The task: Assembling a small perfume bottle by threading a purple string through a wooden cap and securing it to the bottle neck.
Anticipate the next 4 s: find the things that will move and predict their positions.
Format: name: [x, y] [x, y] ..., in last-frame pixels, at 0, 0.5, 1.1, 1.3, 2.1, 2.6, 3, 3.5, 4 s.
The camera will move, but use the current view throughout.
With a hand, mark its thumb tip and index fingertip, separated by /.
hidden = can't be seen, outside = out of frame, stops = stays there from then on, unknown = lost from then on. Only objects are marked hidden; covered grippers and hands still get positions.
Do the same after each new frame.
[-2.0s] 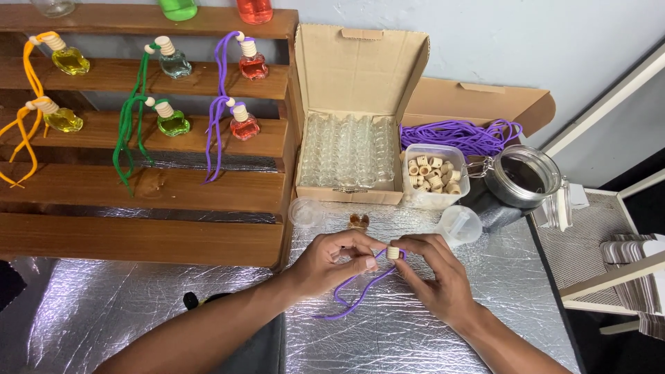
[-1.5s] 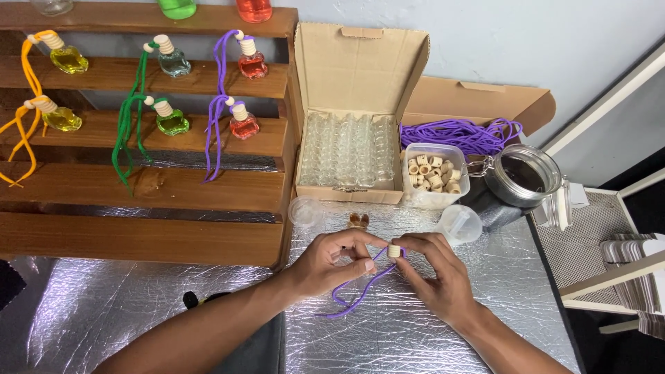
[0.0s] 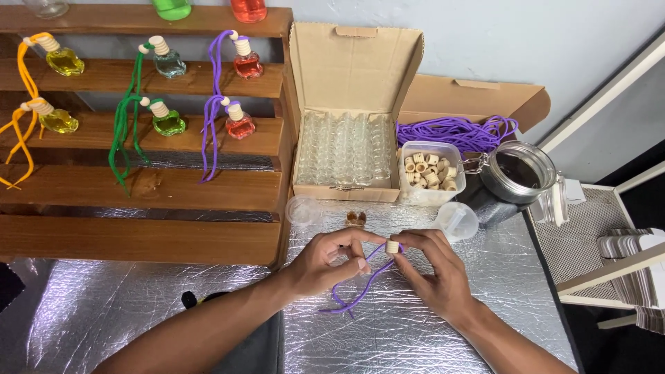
wooden bottle cap: [392, 247] [392, 247] [384, 256] [380, 258] [377, 253] [370, 241] [368, 238] stops
purple string: [357, 285] [356, 285] [359, 290] [359, 290] [375, 295] [378, 290] [375, 290] [371, 289] [369, 292]
left hand: [367, 264]/[382, 243] [368, 261]/[381, 243] [371, 266]/[379, 242] [375, 269]/[381, 242] [372, 263]/[384, 244] [368, 252]/[377, 232] [368, 248]/[375, 230] stops
right hand: [392, 259]/[395, 240] [393, 259]/[395, 239] [385, 270]/[385, 250] [378, 277]/[380, 253] [396, 251]/[391, 291] [381, 268]/[367, 289] [372, 281]/[363, 298] [365, 312]/[354, 317] [369, 310]/[344, 287]

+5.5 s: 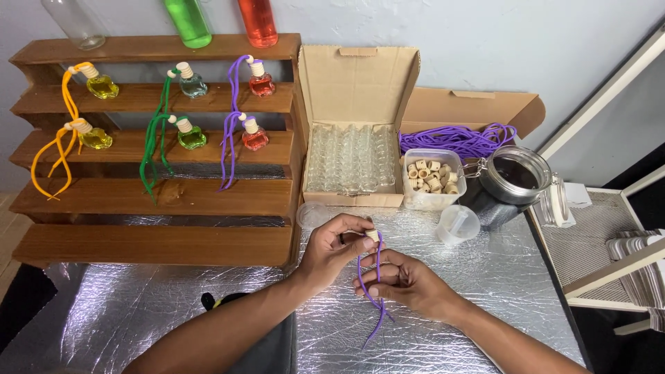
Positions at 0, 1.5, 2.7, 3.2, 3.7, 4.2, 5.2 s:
wooden bottle cap: [372, 236] [370, 233] [369, 231] [366, 225] [362, 219] [367, 225] [384, 245]
left hand: [371, 242]/[371, 228] [368, 241]/[368, 226] [367, 239]/[368, 225] [363, 233]/[365, 218] [359, 228]/[362, 213] [364, 233]/[366, 216] [379, 248]/[377, 240]
right hand: [371, 292]/[361, 269] [373, 306]/[355, 289] [373, 297]/[354, 282] [377, 282]/[356, 268] [374, 308]/[348, 294] [379, 281]/[358, 263] [388, 254]/[384, 240]

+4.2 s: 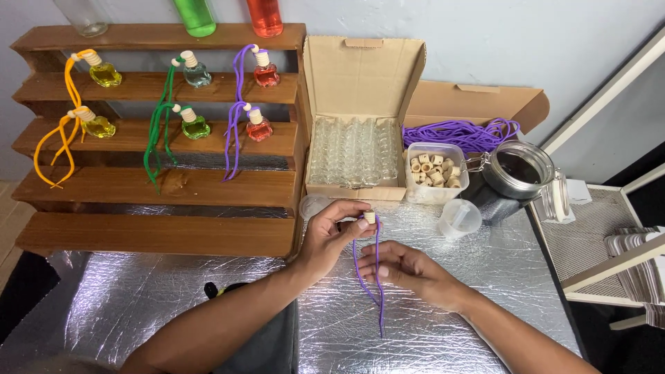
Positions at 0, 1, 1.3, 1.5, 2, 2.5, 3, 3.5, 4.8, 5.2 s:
wooden bottle cap: [370, 217] [386, 237] [389, 236] [389, 235] stops
purple string: [373, 273] [372, 291] [374, 288] [376, 286] [377, 283] [376, 284] [375, 286] [375, 287] [379, 282] [379, 281]
left hand: [367, 225]/[369, 209] [381, 241]/[380, 232] [380, 238]/[381, 232] [380, 238]/[383, 233] [378, 240]/[384, 231] [377, 241]/[385, 230] [377, 240]/[385, 230] [377, 241]/[385, 231] [376, 244]/[387, 230] [376, 247]/[387, 230]
right hand: [380, 273]/[360, 255] [390, 246]/[386, 233] [387, 248]/[386, 231] [389, 246]/[388, 228] [390, 242]/[390, 226] [393, 240]/[390, 226] stops

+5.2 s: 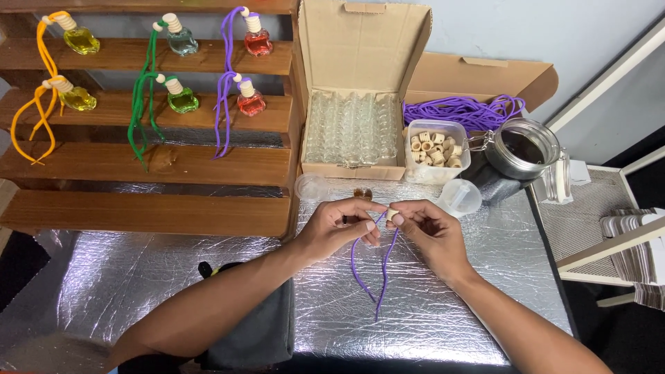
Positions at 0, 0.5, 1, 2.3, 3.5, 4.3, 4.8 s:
wooden bottle cap: [393, 215] [394, 215] [395, 215] [390, 218] [384, 228] [364, 196] [358, 188]
purple string: [376, 263] [376, 262] [377, 260] [377, 260] [397, 267] [377, 246] [369, 245]
left hand: [374, 229]/[385, 212] [373, 231]/[386, 212] [374, 232]/[387, 211] [371, 221]/[382, 207] [379, 231]/[386, 218] [362, 195]/[367, 188] [353, 192]/[362, 180]
right hand: [394, 220]/[392, 206] [395, 221]/[394, 206] [396, 220]/[394, 205] [390, 225]/[393, 205] [400, 219]/[379, 229] [374, 258]/[363, 276] [370, 281]/[359, 300]

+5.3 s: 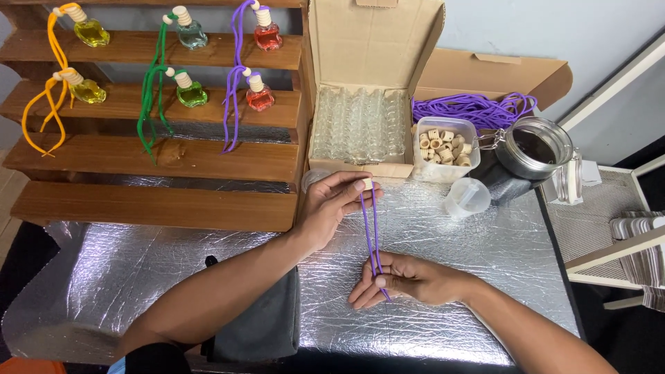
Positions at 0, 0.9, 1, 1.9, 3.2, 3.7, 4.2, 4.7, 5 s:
wooden bottle cap: [367, 184] [371, 176] [372, 177] [371, 175] [397, 210] stops
purple string: [373, 241] [374, 236] [375, 237] [375, 236] [382, 249] [386, 214] [382, 212] [385, 222] [381, 229]
left hand: [361, 189]/[369, 175] [365, 179]/[373, 168] [366, 180]/[374, 168] [365, 177]/[369, 169] [386, 237]/[398, 233] [392, 271]/[401, 265] [383, 240]/[390, 238] [386, 226]/[380, 199] [388, 232]/[381, 205]
right hand: [372, 285]/[364, 290] [370, 286]/[373, 295] [370, 292]/[372, 296] [369, 297]/[358, 299] [380, 269]/[351, 269] [393, 242]/[369, 244] [400, 224]/[368, 255] [385, 236]/[386, 216] [385, 238]/[383, 229]

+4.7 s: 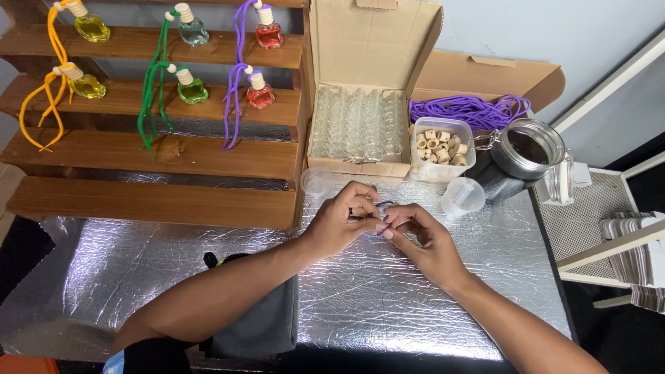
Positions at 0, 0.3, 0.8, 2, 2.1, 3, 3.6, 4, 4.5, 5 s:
purple string: [382, 220] [379, 227] [386, 219] [380, 234] stops
left hand: [384, 224]/[377, 197] [385, 230]/[379, 204] [366, 194]/[354, 187] [384, 229]/[386, 224] [384, 228]/[385, 224] [386, 232]/[379, 216] [382, 225]/[386, 227] stops
right hand: [382, 234]/[383, 215] [383, 236]/[381, 227] [405, 218]/[403, 215] [387, 234]/[389, 222] [386, 232]/[387, 220] [391, 230]/[387, 227] [395, 227]/[389, 219] [397, 225]/[391, 216] [390, 230]/[382, 222] [392, 227]/[390, 224]

